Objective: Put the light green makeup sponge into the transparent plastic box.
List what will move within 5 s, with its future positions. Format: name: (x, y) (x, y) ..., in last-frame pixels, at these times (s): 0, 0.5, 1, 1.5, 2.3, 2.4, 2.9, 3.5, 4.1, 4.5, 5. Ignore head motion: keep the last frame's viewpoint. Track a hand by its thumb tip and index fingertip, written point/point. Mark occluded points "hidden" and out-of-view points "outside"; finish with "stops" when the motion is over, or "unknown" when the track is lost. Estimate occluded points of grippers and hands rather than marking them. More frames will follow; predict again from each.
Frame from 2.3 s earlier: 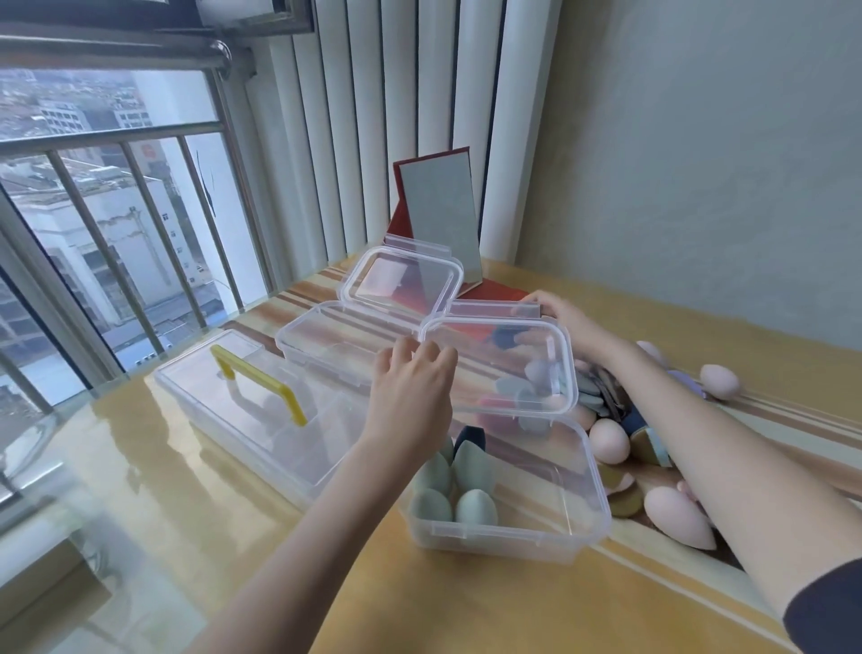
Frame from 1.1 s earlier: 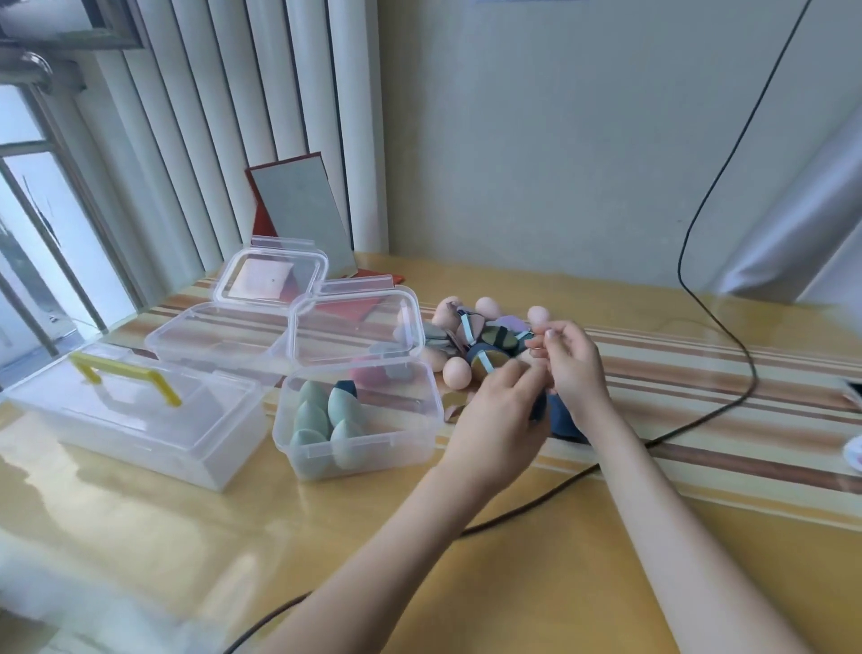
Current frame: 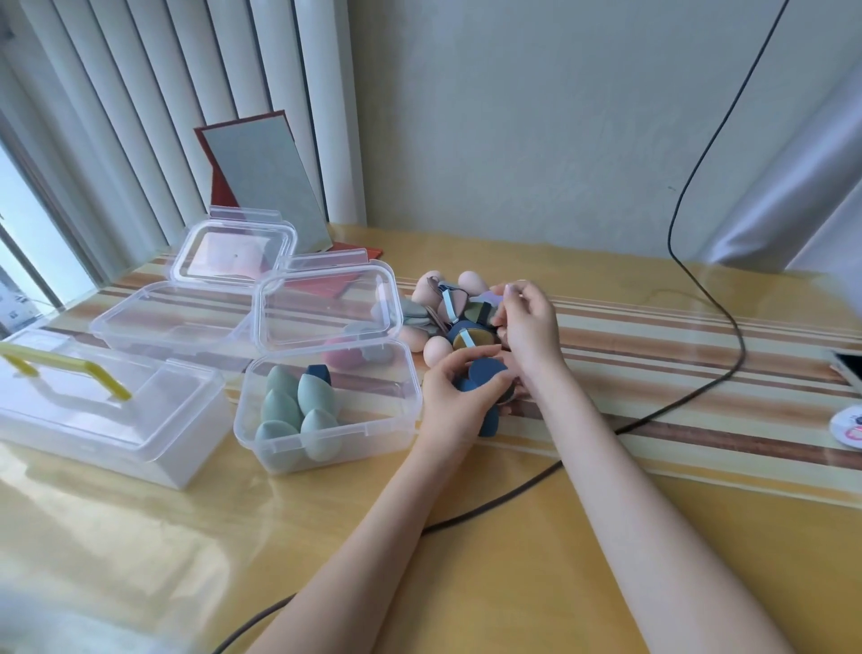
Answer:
blue makeup sponge: (489, 421) (452, 396) (409, 368) (359, 335) (263, 326) (304, 356) (319, 373) (322, 369) (322, 367) (319, 354) (345, 383)
dark blue makeup sponge: (488, 376) (499, 384) (498, 381) (370, 313) (260, 312) (279, 313) (317, 337) (356, 379) (339, 399) (342, 403) (344, 412)
dark blue makeup sponge: (463, 332) (469, 335) (475, 306) (415, 322) (292, 391) (290, 391) (255, 402) stops
left hand: (512, 372)/(504, 344) (522, 382)/(515, 359) (513, 379)/(511, 356) (397, 304)/(381, 284) (298, 310)/(284, 292) (318, 309)/(305, 292) (346, 327)/(340, 317) (318, 304)/(324, 306) (317, 302)/(327, 307) (302, 289)/(320, 296) (346, 323)/(356, 335)
right hand: (507, 291)/(490, 298) (481, 345)/(466, 324) (479, 298)/(477, 281) (414, 326)/(422, 282) (351, 382)/(348, 364) (351, 380)/(348, 361) (338, 355)/(332, 326) (366, 392)/(343, 361) (356, 411)/(352, 379) (366, 401)/(374, 406) (355, 388)/(355, 366)

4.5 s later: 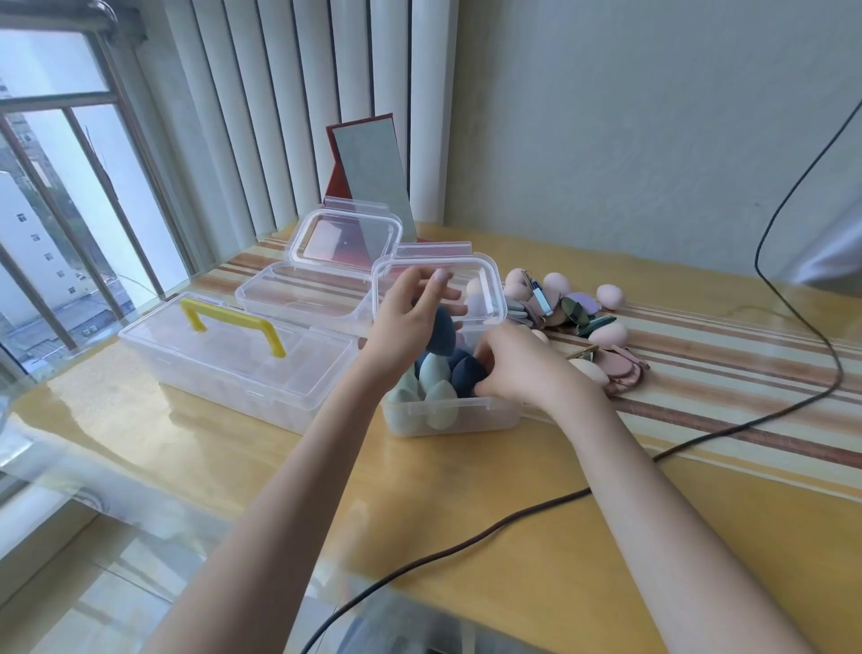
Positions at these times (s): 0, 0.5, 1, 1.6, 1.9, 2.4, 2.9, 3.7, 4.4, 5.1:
clear plastic box with hinged lid: (453, 390) (453, 390) (453, 390) (453, 390) (453, 390) (453, 390) (453, 390) (453, 390) (453, 390) (457, 370)
blue makeup sponge: (440, 333) (458, 362) (452, 352) (471, 339) (478, 374) (469, 396) (481, 391) stops
dark blue makeup sponge: (467, 378) (472, 385) (472, 385) (472, 385) (448, 353) (451, 353) (466, 360) (461, 364) (449, 358) (471, 359)
left hand: (441, 272)/(450, 280) (473, 306)/(474, 319) (441, 322)/(458, 303) (469, 380)/(462, 337) (458, 372)/(468, 350) (454, 366)/(465, 347) (392, 339)/(428, 331) (387, 343)/(427, 337) (395, 332)/(411, 303) (379, 301)/(377, 290)
right hand: (479, 380)/(487, 385) (473, 366)/(473, 347) (442, 353)/(446, 339) (476, 335)/(472, 336) (493, 388)/(464, 362) (481, 397)/(467, 385) (480, 362)/(473, 353) (458, 347)/(475, 366) (438, 348)/(432, 334) (493, 267)/(508, 267)

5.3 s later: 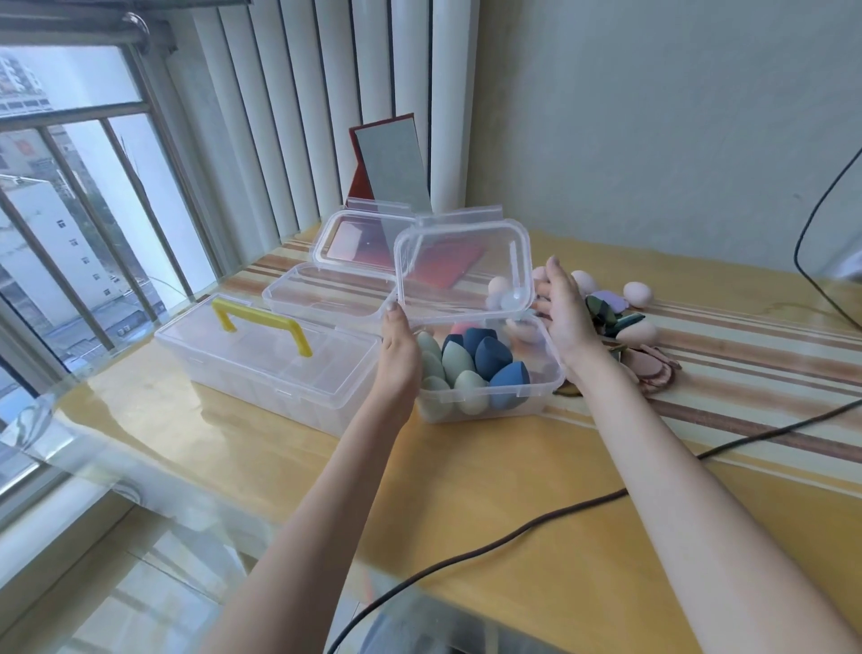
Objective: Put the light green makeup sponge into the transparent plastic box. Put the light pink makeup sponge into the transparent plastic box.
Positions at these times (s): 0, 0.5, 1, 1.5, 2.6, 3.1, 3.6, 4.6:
clear plastic box with hinged lid: (482, 367) (489, 369) (489, 372) (491, 370) (768, 348) (740, 343) stops
clear plastic box with hinged lid: (331, 294) (331, 294) (331, 294) (331, 294) (331, 294) (331, 294) (331, 294) (349, 267)
clear case with yellow handle: (267, 357) (267, 357) (267, 357) (267, 357) (267, 357) (267, 357) (267, 357) (245, 337)
dark blue makeup sponge: (492, 357) (492, 357) (492, 357) (497, 360) (791, 345) (809, 339) hidden hidden
dark blue makeup sponge: (477, 341) (477, 341) (477, 341) (484, 348) (780, 328) (793, 325) hidden hidden
left hand: (390, 302)/(405, 300) (432, 331)/(419, 308) (443, 355)/(455, 346) (487, 411)/(444, 352) (764, 368)/(683, 293) (592, 359)/(619, 327) (332, 347)/(336, 336) (374, 347)/(341, 329)
right hand: (547, 259)/(536, 265) (530, 332)/(529, 318) (530, 343)/(520, 335) (513, 405)/(533, 341) (860, 349)/(851, 340) (625, 339)/(604, 318) (334, 320)/(323, 298) (407, 280)/(401, 291)

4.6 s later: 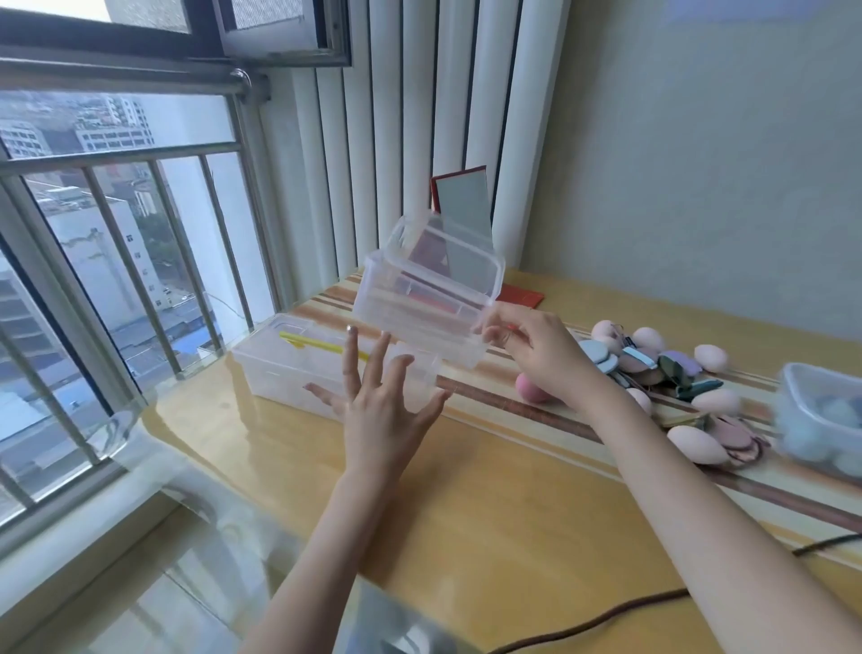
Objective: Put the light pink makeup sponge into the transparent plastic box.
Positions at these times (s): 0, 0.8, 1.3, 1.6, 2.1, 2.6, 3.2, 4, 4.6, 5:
clear plastic box with hinged lid: (424, 307) (459, 390) (454, 423) (463, 426) (476, 429) (487, 433) (523, 449) stops
clear case with yellow handle: (323, 367) (335, 315) (358, 322) stops
light pink makeup sponge: (696, 445) (696, 445) (696, 445) (696, 445) (696, 445) (696, 445) (696, 445) (699, 472) (561, 353) (491, 450)
light pink makeup sponge: (637, 402) (637, 402) (637, 402) (639, 404) hidden hidden (616, 341) hidden hidden hidden
light pink makeup sponge: (597, 385) (597, 385) (597, 385) (597, 385) (590, 382) (586, 385) (583, 332) hidden hidden hidden
left hand: (446, 389)/(413, 367) (437, 346)/(417, 291) (388, 354)/(402, 354) (397, 369)/(389, 361) (402, 356)/(406, 351) (404, 361)/(383, 354) (561, 332)/(545, 324) (546, 365)/(522, 389) (501, 347)/(469, 371) (474, 348)/(457, 373)
right hand: (487, 327)/(481, 337) (537, 419)/(523, 422) (523, 448)/(508, 445) (636, 396)/(632, 382) (582, 391)/(586, 367) (607, 386)/(597, 384) (588, 337)/(600, 327) (685, 496)/(683, 471) (536, 361)/(533, 339) (487, 454)/(470, 431)

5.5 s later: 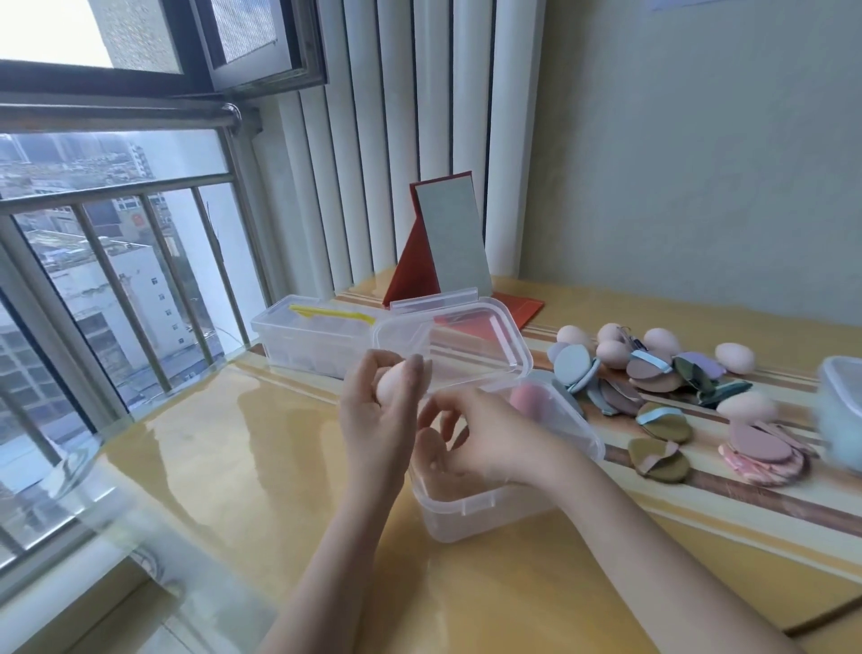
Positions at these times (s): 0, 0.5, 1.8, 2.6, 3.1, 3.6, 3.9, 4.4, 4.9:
light pink makeup sponge: hidden hidden hidden hidden (404, 393) (408, 390) (447, 379) (448, 476) (435, 491)
light pink makeup sponge: (395, 386) (415, 402) (440, 467) (435, 476) (434, 476) (435, 476) (434, 474) hidden hidden
left hand: (415, 354)/(410, 379) (447, 399)/(436, 392) (431, 424)/(449, 402) (447, 461)/(455, 399) (443, 456)/(395, 340) (441, 447)/(393, 335) (443, 450)/(387, 340) (434, 432)/(411, 357) (427, 448)/(413, 369)
right hand: (424, 451)/(416, 433) (448, 440)/(429, 424) (448, 453)/(441, 442) (447, 391)/(442, 382) (419, 395)/(405, 341) (407, 395)/(406, 375) (435, 391)/(426, 354) (466, 496)/(439, 460) (450, 496)/(444, 479)

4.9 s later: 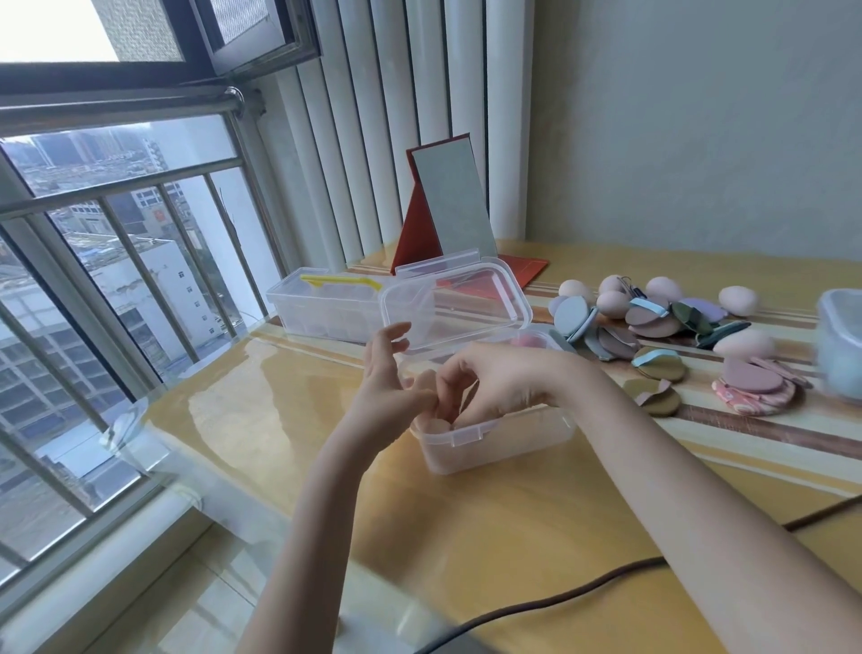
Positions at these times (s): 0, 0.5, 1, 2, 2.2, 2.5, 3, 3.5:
left hand: (430, 395)/(413, 324) (442, 399)/(416, 320) (417, 379)/(408, 326) (405, 363)/(411, 321) (430, 323)/(442, 300) (504, 239)/(528, 229) (575, 265)/(586, 256) (584, 286)/(563, 287)
right hand: (450, 432)/(443, 417) (443, 417)/(452, 410) (444, 396)/(436, 391) (472, 348)/(460, 361) (549, 276)/(531, 271) (634, 253)/(608, 243) (598, 264)/(609, 263) (576, 283)/(582, 275)

